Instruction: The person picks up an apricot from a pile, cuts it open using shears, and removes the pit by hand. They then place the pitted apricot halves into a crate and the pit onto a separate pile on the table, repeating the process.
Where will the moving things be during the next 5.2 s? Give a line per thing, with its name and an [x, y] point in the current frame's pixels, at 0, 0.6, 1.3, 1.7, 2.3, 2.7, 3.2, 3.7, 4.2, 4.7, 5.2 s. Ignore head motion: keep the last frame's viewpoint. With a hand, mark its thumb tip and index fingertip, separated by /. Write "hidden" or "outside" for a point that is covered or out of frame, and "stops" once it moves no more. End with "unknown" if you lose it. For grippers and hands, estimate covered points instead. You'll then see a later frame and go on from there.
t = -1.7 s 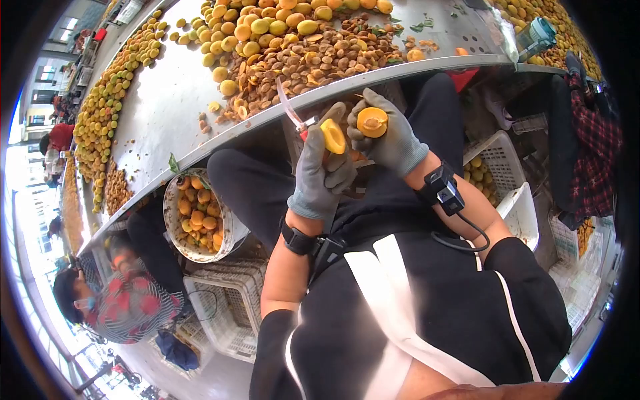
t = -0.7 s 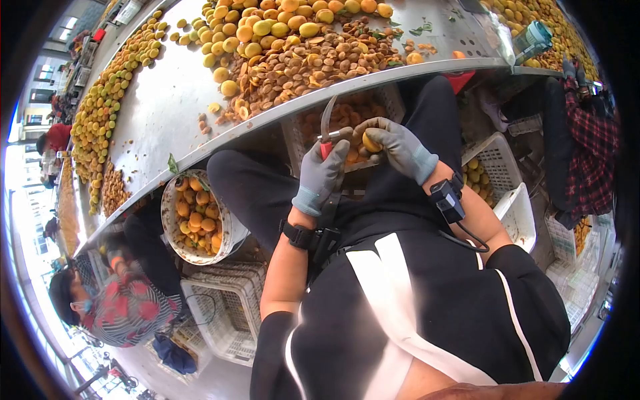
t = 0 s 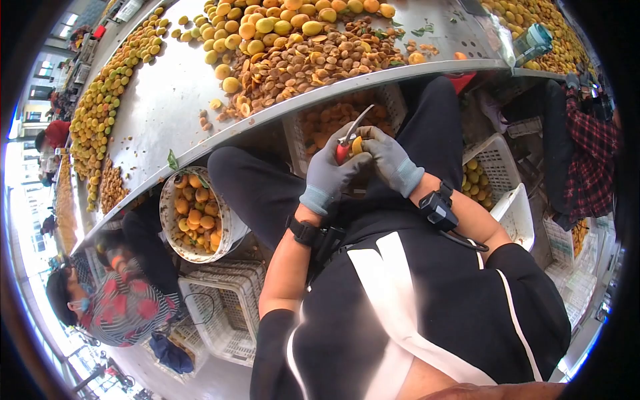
red-handled curved knife: [346, 141] [337, 137] [310, 138] [318, 136] [325, 136] [330, 134] [345, 146] [347, 157] [346, 158] [342, 152] [344, 144]
yellow apricot: [417, 58] [417, 58] [417, 58] [416, 58] [415, 58] [406, 63] [373, 119] [375, 126] [374, 126] [370, 121] [369, 118]
left hand: [367, 155]/[355, 130] [354, 150]/[348, 130] [330, 141]/[332, 131] [335, 140]/[338, 133] [343, 141]/[345, 134] [349, 140]/[347, 129] [351, 158]/[345, 132] [352, 166]/[347, 145] [347, 168]/[345, 144] [342, 160]/[341, 138] [346, 155]/[341, 143]
right hand: [362, 142]/[351, 137] [361, 150]/[347, 138] [366, 122]/[358, 115] [383, 45]/[372, 35] [415, 61]/[411, 53] [418, 57]/[396, 52] [370, 137]/[362, 102] [373, 144]/[363, 113] [371, 145]/[363, 110] [363, 136]/[361, 108] [365, 129]/[362, 106]

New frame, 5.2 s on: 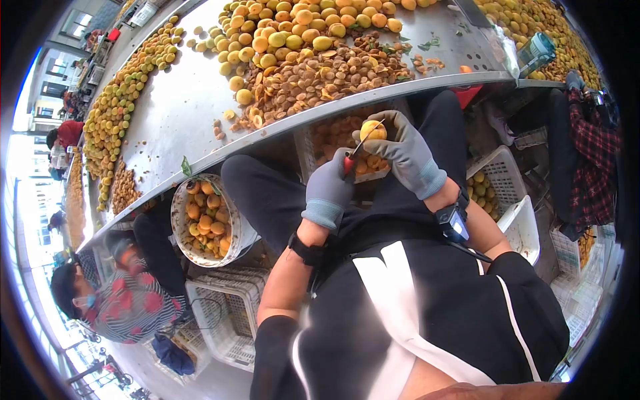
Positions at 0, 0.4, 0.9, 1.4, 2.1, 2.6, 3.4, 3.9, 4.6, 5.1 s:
red-handled curved knife: [351, 157] [348, 157] [350, 159] [351, 156] [353, 158] [346, 155] [345, 155] [346, 157] [294, 158] [286, 166]
yellow apricot: [373, 133] [368, 137] [367, 141] [364, 140] [363, 143] [365, 144] [374, 143] [379, 145] [354, 197] [352, 196]
left hand: [353, 167]/[347, 155] [351, 170]/[346, 159] [350, 172]/[346, 161] [347, 169]/[345, 158] [354, 166]/[348, 159] [357, 176]/[359, 162] [348, 172]/[347, 159] [354, 171]/[356, 162] [324, 161]/[332, 146] [294, 152]/[306, 138]
right hand: [369, 143]/[368, 121] [373, 139]/[367, 124] [372, 140]/[363, 132] [369, 141]/[360, 127] [372, 151]/[355, 128] [374, 153]/[360, 132] [380, 134]/[370, 131] [381, 146]/[373, 136] [348, 191]/[338, 194] [348, 204]/[338, 194]

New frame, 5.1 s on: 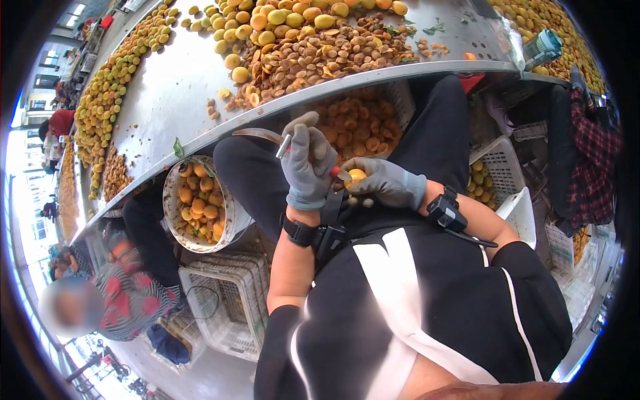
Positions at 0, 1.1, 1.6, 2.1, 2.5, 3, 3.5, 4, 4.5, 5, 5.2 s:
red-handled curved knife: [286, 144] [306, 145] [281, 136] [256, 147] [271, 144] [296, 132] [324, 133] [320, 128] [326, 134] [338, 129] [353, 123]
yellow apricot: [355, 178] [357, 171] [352, 165] [367, 135] [358, 128] hidden hidden hidden hidden hidden hidden
orange-red apricot: [384, 3] [384, 3] [384, 3] [384, 3] [384, 3] [384, 3] [381, 0] [375, 37] [367, 60] [359, 112] [369, 112]
left hand: [296, 128]/[309, 114] [326, 128]/[340, 122] [289, 115]/[307, 108] [260, 128]/[277, 116] [278, 130]/[297, 121] [311, 120]/[323, 122] [342, 129]/[345, 127] [338, 122]/[337, 120] [343, 126]/[341, 127] [342, 134]/[333, 127] [360, 139]/[351, 133]
right hand: [351, 186]/[340, 176] [347, 182]/[343, 168] [345, 176]/[341, 152] [370, 109]/[354, 118] [355, 108]/[347, 113] [360, 34]/[355, 28] [387, 4]/outside [394, 33]/[367, 27] [365, 37]/[353, 52] [352, 107]/[336, 99] [354, 103]/[346, 101]

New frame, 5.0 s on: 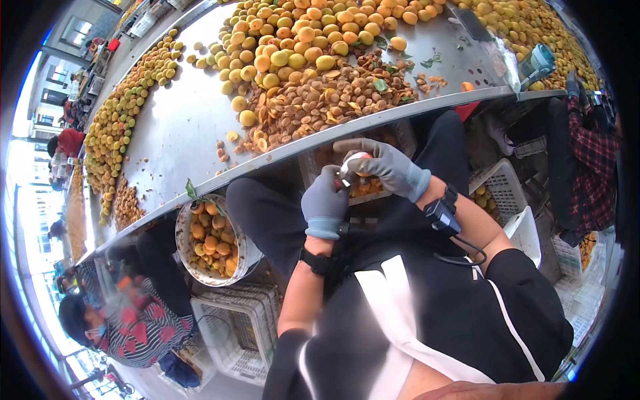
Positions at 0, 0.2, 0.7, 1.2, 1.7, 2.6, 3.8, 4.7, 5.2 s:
red-handled curved knife: [343, 176] [357, 170] [356, 171] [374, 177] [360, 182] [367, 191] [364, 180] [362, 185] [358, 184]
orange-red apricot: [361, 164] [371, 161] [384, 161] [392, 160] [401, 162] [401, 167] [387, 163] [382, 170] [376, 176]
left hand: [347, 181]/[338, 174] [364, 185]/[355, 179] [360, 184]/[351, 170] [384, 201]/[376, 184] [366, 192]/[371, 189] [377, 201]/[359, 198] [359, 195]/[352, 189] [360, 198]/[353, 191] [367, 201]/[364, 191]
right hand: [355, 161]/[340, 151] [357, 154]/[349, 150] [379, 176]/[368, 145] [380, 168]/[378, 149] [399, 169]/[388, 147] [392, 177]/[394, 150] [386, 161]/[376, 151] [395, 183]/[371, 160] [373, 174]/[361, 162]

